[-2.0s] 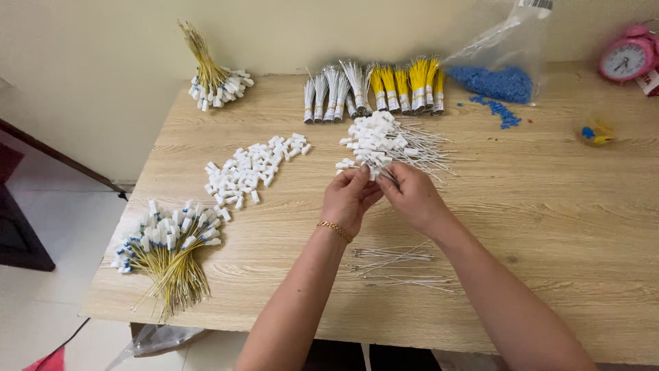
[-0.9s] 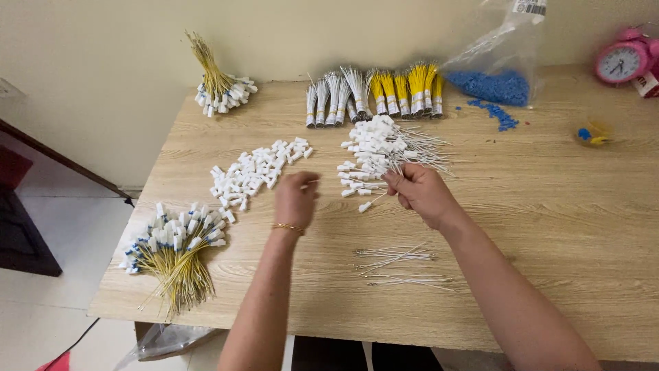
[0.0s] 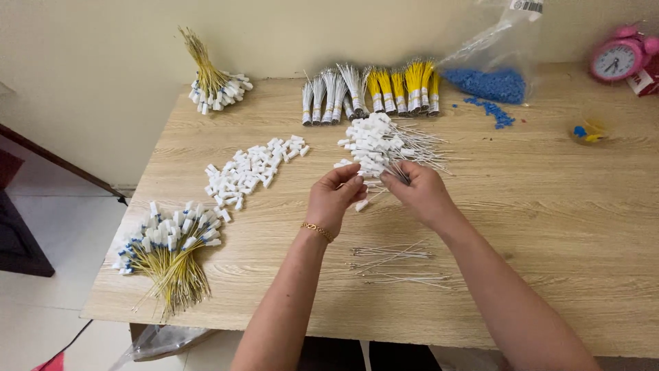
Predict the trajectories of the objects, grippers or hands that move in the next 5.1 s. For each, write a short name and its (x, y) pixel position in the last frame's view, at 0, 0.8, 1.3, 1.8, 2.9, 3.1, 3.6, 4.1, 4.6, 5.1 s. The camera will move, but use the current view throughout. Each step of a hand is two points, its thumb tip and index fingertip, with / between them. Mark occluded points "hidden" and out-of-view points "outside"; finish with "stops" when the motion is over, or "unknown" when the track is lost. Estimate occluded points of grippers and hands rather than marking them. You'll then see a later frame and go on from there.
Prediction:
bunch of white wires: (399, 174) (394, 177) (392, 177) (390, 176) (400, 174) (398, 174) (398, 172) (458, 152) (424, 170) (405, 175)
left hand: (361, 179)/(359, 169) (366, 186)/(361, 172) (363, 186)/(360, 174) (370, 188)/(367, 179) (373, 180)/(370, 170) (372, 181)/(369, 172) (364, 177)/(359, 167) (343, 180)/(342, 169) (310, 153)/(305, 144) (314, 148)/(311, 148)
right hand: (386, 180)/(386, 179) (380, 179)/(380, 185) (378, 183)/(382, 186) (385, 184)/(386, 187) (391, 177)/(393, 183) (390, 178)/(390, 180) (400, 158)/(395, 169) (449, 163)/(452, 158) (428, 167)/(422, 172) (410, 179)/(405, 186)

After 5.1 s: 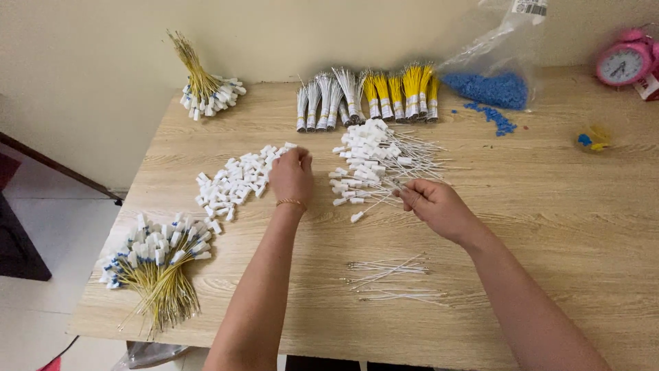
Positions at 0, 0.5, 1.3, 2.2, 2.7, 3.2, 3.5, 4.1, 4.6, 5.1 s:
bunch of white wires: (402, 187) (391, 189) (388, 189) (396, 191) (391, 196) (389, 196) (388, 190) (379, 188) (402, 160) (395, 173)
left hand: (309, 156)/(306, 156) (343, 154)/(342, 150) (368, 189)/(368, 188) (362, 197)/(358, 180) (364, 194)/(365, 184) (364, 199)/(364, 189) (363, 198)/(360, 183) (363, 195)/(361, 183) (347, 192)/(343, 179) (294, 162)/(293, 164)
right hand: (407, 191)/(402, 198) (390, 196)/(388, 197) (379, 194)/(381, 197) (385, 196)/(385, 197) (382, 204)/(383, 204) (380, 203)/(383, 203) (380, 202)/(380, 198) (374, 195)/(375, 191) (401, 166)/(395, 168) (394, 170)/(391, 181)

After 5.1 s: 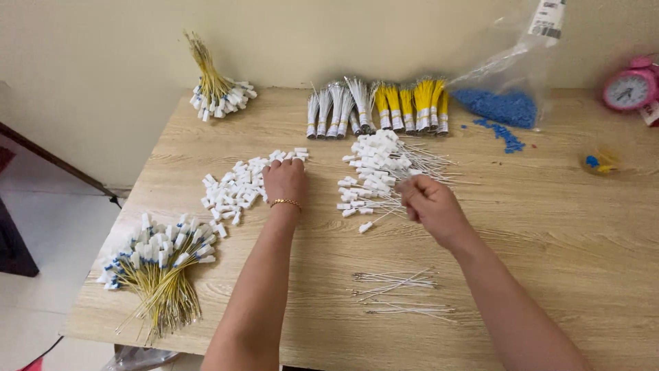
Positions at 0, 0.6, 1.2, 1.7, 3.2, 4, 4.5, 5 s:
bunch of white wires: (404, 183) (385, 204) (395, 201) (401, 199) (386, 211) (384, 197) (425, 171) (390, 191)
left hand: (299, 168)/(298, 170) (372, 198)/(373, 196) (369, 199)/(374, 196) (367, 199)/(371, 198) (366, 191)/(364, 201) (370, 182)/(363, 189) (297, 174)/(293, 174) (344, 196)/(347, 185)
right hand: (404, 181)/(399, 191) (388, 208)/(384, 212) (383, 208)/(385, 201) (385, 206)/(387, 199) (375, 214)/(383, 212) (381, 202)/(379, 203) (424, 174)/(422, 171) (385, 194)/(386, 197)

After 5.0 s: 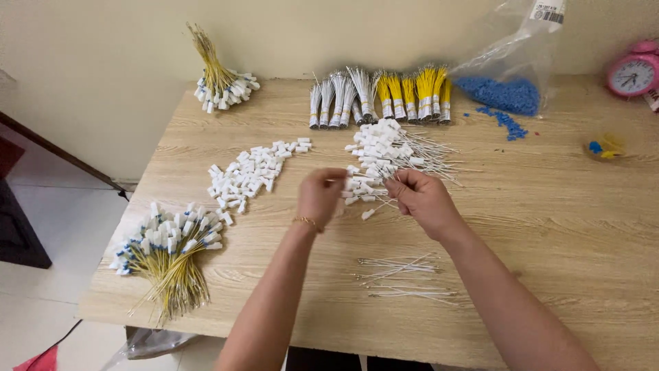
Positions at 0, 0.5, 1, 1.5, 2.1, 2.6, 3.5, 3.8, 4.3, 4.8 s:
bunch of white wires: (392, 177) (399, 184) (402, 193) (397, 196) (389, 195) (387, 191) (386, 191) (385, 189) (408, 168) (399, 182)
left hand: (347, 184)/(350, 173) (376, 192)/(376, 193) (362, 190)/(363, 178) (368, 194)/(367, 181) (361, 194)/(362, 181) (362, 195)/(362, 181) (364, 194)/(364, 181) (369, 191)/(368, 177) (309, 151)/(311, 135) (321, 175)/(323, 167)
right hand: (387, 180)/(389, 184) (394, 184)/(393, 189) (391, 198)/(392, 196) (387, 200)/(389, 198) (382, 201)/(384, 198) (379, 197)/(381, 195) (378, 197)/(383, 195) (380, 195)/(381, 191) (404, 173)/(401, 171) (389, 185)/(388, 181)

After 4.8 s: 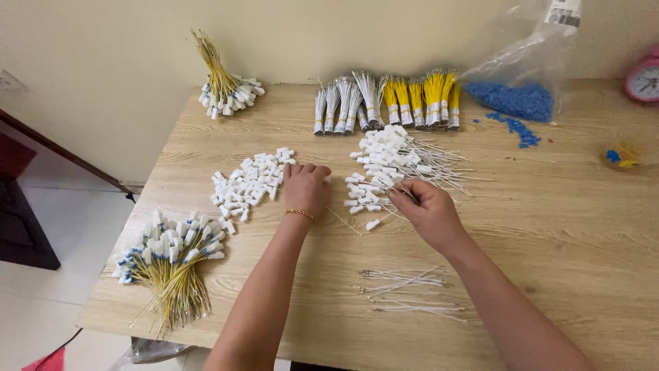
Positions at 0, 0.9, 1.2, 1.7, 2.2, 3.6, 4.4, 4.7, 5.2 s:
bunch of white wires: (405, 192) (402, 212) (401, 215) (395, 210) (393, 200) (407, 205) (401, 213) (407, 204) (403, 203)
white wire with white connector: (332, 211) (308, 199) stops
white plastic connector: hidden (322, 186) (322, 186) (322, 186) (322, 186) (372, 209) (377, 211) (377, 205) (383, 206)
left hand: (324, 181)/(327, 174) (357, 204)/(372, 203) (360, 205)/(373, 205) (360, 202)/(371, 202) (363, 188)/(366, 185) (366, 205)/(371, 201) (369, 204)/(375, 201) (368, 198)/(374, 196) (379, 199)/(384, 200)
right hand: (394, 196)/(393, 191) (394, 220)/(397, 224) (392, 221)/(395, 228) (386, 215)/(388, 215) (389, 211)/(389, 209) (395, 211)/(391, 207) (383, 218)/(386, 216) (390, 208)/(391, 209) (393, 206)/(397, 209)

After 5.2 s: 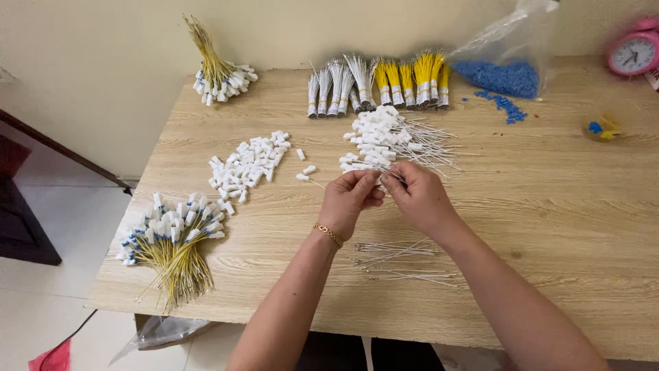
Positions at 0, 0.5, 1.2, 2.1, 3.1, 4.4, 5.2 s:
white plastic connector: (309, 169) (309, 169) (309, 169) hidden (374, 173) (378, 172) hidden
left hand: (372, 174)/(377, 176) (365, 170)/(372, 172) (368, 168)/(373, 169) (336, 164)/(332, 159) (374, 170)/(378, 175) (370, 172)/(373, 162) (371, 170)/(374, 159)
right hand: (386, 180)/(390, 182) (381, 175)/(384, 180) (381, 174)/(382, 181) (393, 171)/(394, 169) (396, 164)/(395, 168) (384, 181)/(388, 178) (386, 177)/(389, 175)

